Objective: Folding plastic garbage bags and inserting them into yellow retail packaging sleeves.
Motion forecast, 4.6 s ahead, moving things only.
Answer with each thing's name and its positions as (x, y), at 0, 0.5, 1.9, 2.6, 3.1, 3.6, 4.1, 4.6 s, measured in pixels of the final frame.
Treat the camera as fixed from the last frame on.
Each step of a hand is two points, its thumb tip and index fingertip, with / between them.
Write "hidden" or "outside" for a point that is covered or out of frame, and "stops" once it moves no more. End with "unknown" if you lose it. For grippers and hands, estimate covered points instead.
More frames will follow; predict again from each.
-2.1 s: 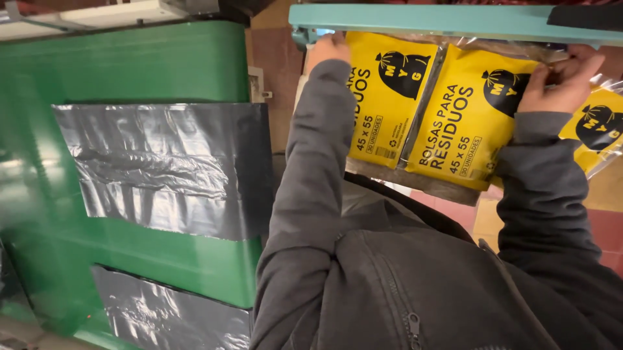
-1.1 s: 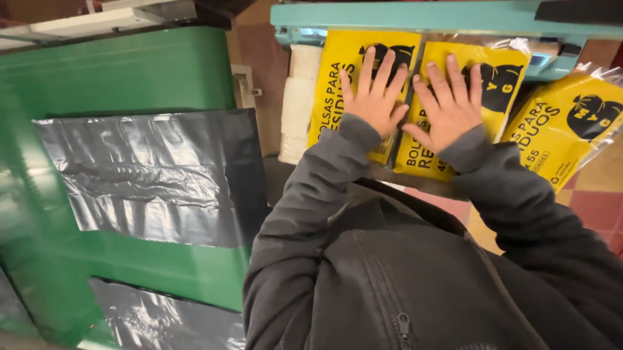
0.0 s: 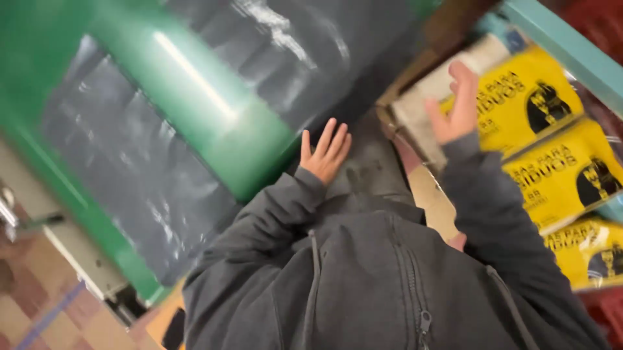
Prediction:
black garbage bag stack: (297, 49) (301, 36) (286, 40) (288, 52) (304, 69) (280, 68) (270, 86) (270, 86)
black garbage bag stack: (136, 160) (136, 160) (136, 160) (136, 160) (136, 160) (136, 160) (179, 175) (188, 155)
left hand: (343, 152)/(353, 132) (315, 133)/(317, 118) (228, 69)/(227, 77) (285, 136)/(274, 119) (250, 59)/(279, 83) (243, 141)/(218, 132) (202, 262)/(162, 252) (121, 244)/(115, 241)
right hand: (435, 98)/(463, 67) (434, 21)/outside unknown

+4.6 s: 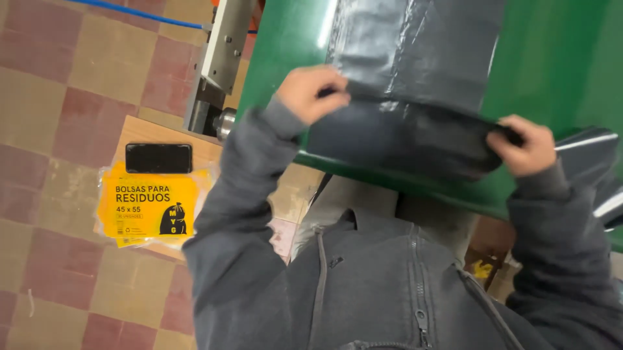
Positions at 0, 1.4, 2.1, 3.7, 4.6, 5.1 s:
black garbage bag stack: (409, 92) (399, 107) (421, 126) (447, 109) (431, 147) (389, 159)
yellow packaging sleeve: hidden hidden hidden (170, 175) (391, 47) (398, 66)
left hand: (344, 99)/(341, 89) (327, 41)/(320, 36) (412, 101)/(404, 130) (174, 181)/(173, 179) (422, 88)/(416, 81) (432, 95)/(440, 82)
right hand: (487, 136)/(491, 129) (450, 143)/(442, 127) (439, 177)/(434, 167) (433, 93)/(435, 84) (471, 153)/(474, 136) (420, 134)/(427, 118)

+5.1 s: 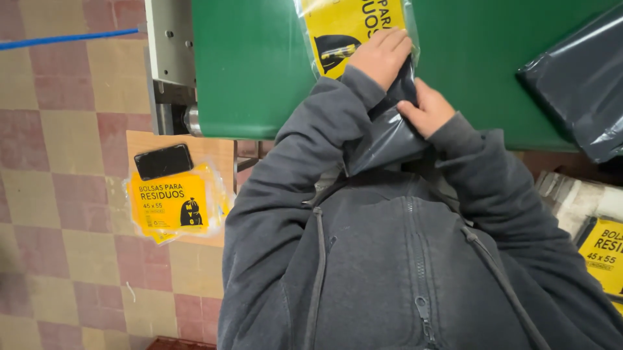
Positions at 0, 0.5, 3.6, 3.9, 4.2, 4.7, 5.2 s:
black garbage bag stack: (581, 86) (581, 86) hidden hidden (527, 173) (477, 135) (497, 111)
black garbage bag stack: (389, 126) (388, 87) hidden hidden hidden hidden hidden
yellow packaging sleeve: (358, 34) (324, 18) (376, 39) stops
yellow packaging sleeve: hidden hidden outside outside (510, 0) (522, 14) (524, 13)
left hand: (402, 58)/(407, 40) (356, 32)/(368, 2) (406, 16)/outside (506, 59)/(510, 46) (505, 76)/(504, 66) (533, 81)/(542, 55) (502, 63)/(517, 46)
right hand: (400, 103)/(405, 82) (398, 60)/(402, 38) unknown

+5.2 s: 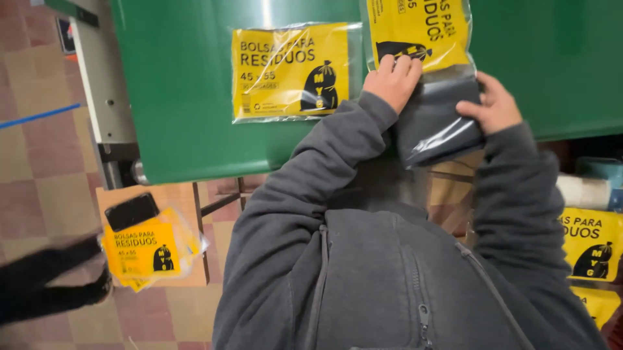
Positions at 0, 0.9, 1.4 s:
black garbage bag stack: (438, 117) (489, 78) (402, 236)
yellow packaging sleeve: (419, 34) (432, 156) (402, 248)
left hand: (413, 78)/(421, 62) (396, 141)/(398, 110) (344, 240)/(333, 230)
right hand: (459, 105)/(471, 72) (479, 183)/(510, 144) (437, 236)/(469, 218)

